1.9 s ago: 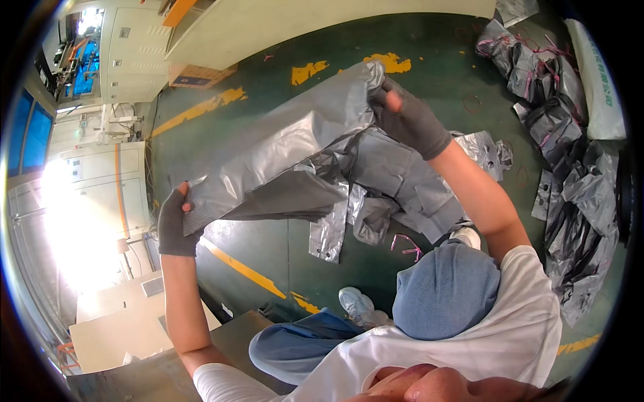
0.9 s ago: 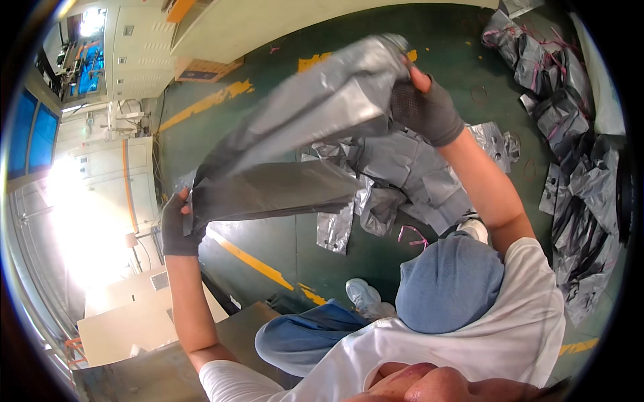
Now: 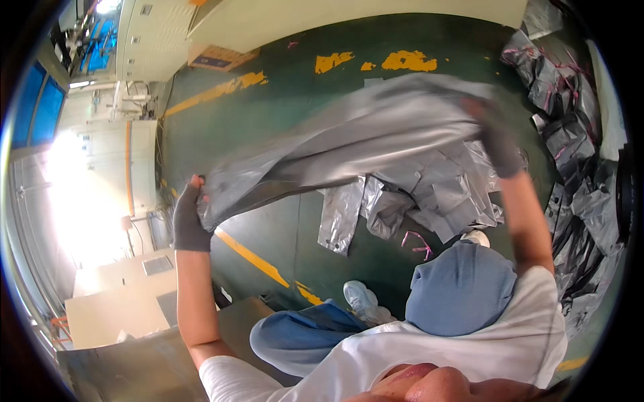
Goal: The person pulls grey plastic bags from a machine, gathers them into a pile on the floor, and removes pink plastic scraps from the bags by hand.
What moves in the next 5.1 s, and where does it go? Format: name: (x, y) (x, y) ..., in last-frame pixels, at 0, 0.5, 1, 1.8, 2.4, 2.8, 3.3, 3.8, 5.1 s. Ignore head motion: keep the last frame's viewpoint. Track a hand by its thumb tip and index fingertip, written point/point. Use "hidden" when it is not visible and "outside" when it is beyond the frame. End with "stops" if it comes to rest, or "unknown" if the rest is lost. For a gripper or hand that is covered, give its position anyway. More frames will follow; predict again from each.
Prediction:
stack of grey plastic bags: (267, 181) (271, 185) (231, 194) (246, 199) (417, 141) (256, 199) (351, 177) (334, 185) (332, 171)
long creased grey plastic bag: (372, 126) (606, 262) (598, 213) stops
grey plastic bag with holes: hidden hidden hidden (439, 124) (477, 146) hidden hidden hidden hidden
grey plastic bag with holes: hidden hidden hidden hidden (453, 99) (441, 109) (427, 90) (452, 100) (372, 147)
left hand: (194, 174)/(200, 175) (200, 183)/(208, 185) (168, 213)/(176, 211) (183, 207)/(193, 204) (362, 141)/(373, 139) (196, 207)/(201, 202) (338, 160)/(354, 162) (265, 188)/(269, 179) (274, 178)/(280, 169)
right hand: (486, 108)/(477, 99) (608, 247)/(615, 239) (434, 175)/(440, 155) (461, 139)/(459, 112) (385, 190)/(373, 170) (437, 130)/(441, 114) (447, 125)/(437, 99) (423, 89)/(441, 62) (399, 176)/(389, 163)

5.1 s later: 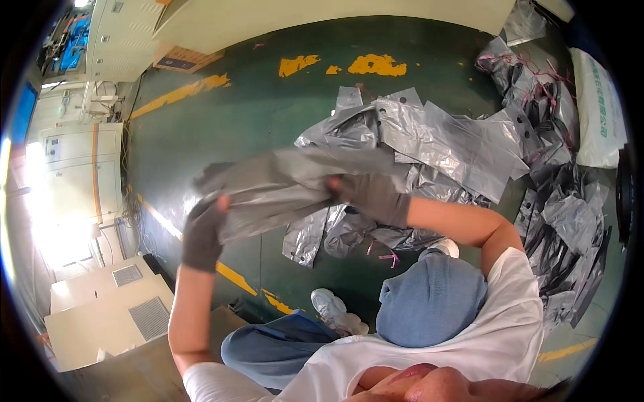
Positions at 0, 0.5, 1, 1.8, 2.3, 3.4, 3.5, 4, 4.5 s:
stack of grey plastic bags: (282, 189) (215, 197) (309, 161) (258, 203) (303, 164) (248, 209) (292, 206) (334, 160) (317, 179)
grey plastic bag with holes: (404, 123) (391, 119) (347, 158) hidden hidden hidden hidden hidden hidden
grey plastic bag with holes: hidden hidden (399, 129) (366, 97) (316, 160) hidden hidden hidden hidden
grey plastic bag with holes: hidden hidden hidden hidden (421, 124) (406, 102) (393, 97) (351, 157) (327, 174)
left hand: (221, 201)/(229, 189) (174, 193)/(188, 187) (279, 165)/(297, 179) (238, 198)/(254, 191) (265, 186)/(272, 182) (217, 205)/(226, 193) (262, 185)/(274, 179) (312, 148)/(325, 152) (268, 174)/(281, 174)
right hand: (353, 190)/(343, 177) (395, 102)/(392, 86) (312, 201)/(287, 181) (377, 145)/(364, 123) (304, 221)/(284, 209) (410, 102)/(414, 96) (399, 114)/(400, 106) (352, 177)/(355, 148) (363, 160)/(361, 139)

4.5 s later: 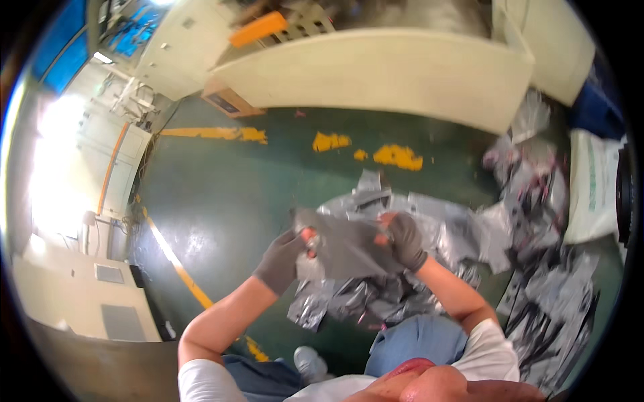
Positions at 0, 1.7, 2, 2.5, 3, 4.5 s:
stack of grey plastic bags: (342, 246) (289, 263) (261, 262) (216, 301) (241, 305) (284, 283)
wide grey plastic bag: (463, 229) (576, 238) (544, 293) hidden hidden hidden
crumpled grey plastic bags: (433, 291) (433, 291) (433, 291) (513, 263) (533, 296) (533, 296)
grey plastic bag with holes: hidden hidden hidden (403, 254) (408, 245) (395, 235)
left hand: (306, 233)/(315, 236) (223, 257)/(228, 253) (190, 256)/(199, 251) (168, 296)/(176, 294) (191, 302)/(198, 302) (272, 281)/(282, 276)
right hand: (381, 239)/(383, 221) (585, 260)/(596, 242) (490, 280)/(499, 258) (559, 275)/(560, 254) (407, 218)/(419, 215) (369, 275)/(368, 263)

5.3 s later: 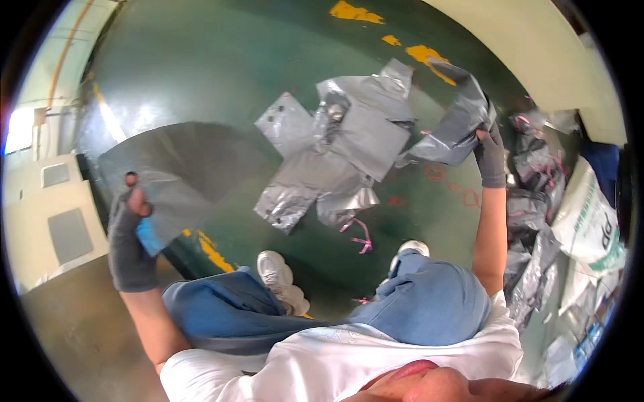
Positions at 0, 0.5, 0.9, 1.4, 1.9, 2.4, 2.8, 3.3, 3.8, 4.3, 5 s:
stack of grey plastic bags: (181, 171) (227, 186) (240, 176) (226, 179) (247, 212) (206, 203) (162, 201) (211, 189) (196, 181) (238, 200) (235, 160)
shiny grey plastic bag with holes: (455, 121) (513, 132) (466, 151) (463, 154) (425, 121) (219, 192) hidden hidden hidden hidden hidden
folded grey plastic bag: (370, 141) (370, 141) (370, 141) (370, 141) (370, 141) (369, 124) (368, 107) (414, 175) (416, 173) (418, 104) (247, 168)
left hand: (133, 195)/(134, 178) (151, 180)/(160, 168) (164, 179)/(180, 164) (163, 185)/(175, 171) (214, 201)/(232, 187) (148, 203)/(164, 198) (134, 203)/(143, 196) (141, 200)/(150, 186) (145, 184)/(165, 172) (172, 181)/(192, 176) (190, 190)/(207, 191)
right hand: (480, 129)/(479, 109) (523, 146)/(523, 133) (477, 165)/(497, 163) (421, 181)/(428, 172) (435, 158)/(437, 151) (271, 168)/(261, 151) (396, 110)/(388, 104) (437, 156)/(440, 132) (436, 155)/(427, 132) (483, 100)/(475, 45) (231, 244)/(207, 229)

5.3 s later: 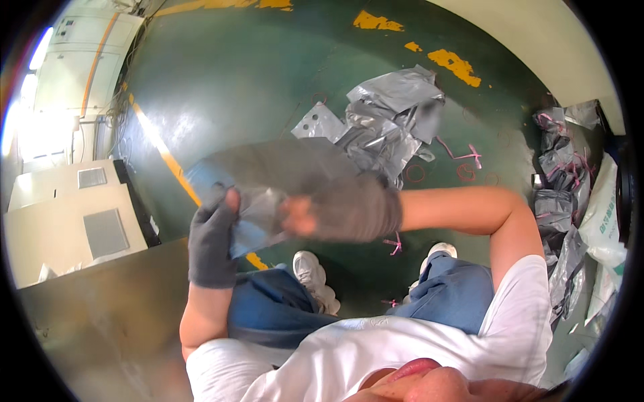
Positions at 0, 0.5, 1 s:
stack of grey plastic bags: (267, 181) (208, 187) (212, 202)
wrinkled grey plastic bag: (402, 92) (402, 92) (483, 116)
left hand: (225, 197)/(234, 188) (153, 207)/(154, 193) (139, 219)/(151, 206)
right hand: (322, 215)/(309, 203) (486, 94)/(484, 87) (492, 102)/(490, 86)

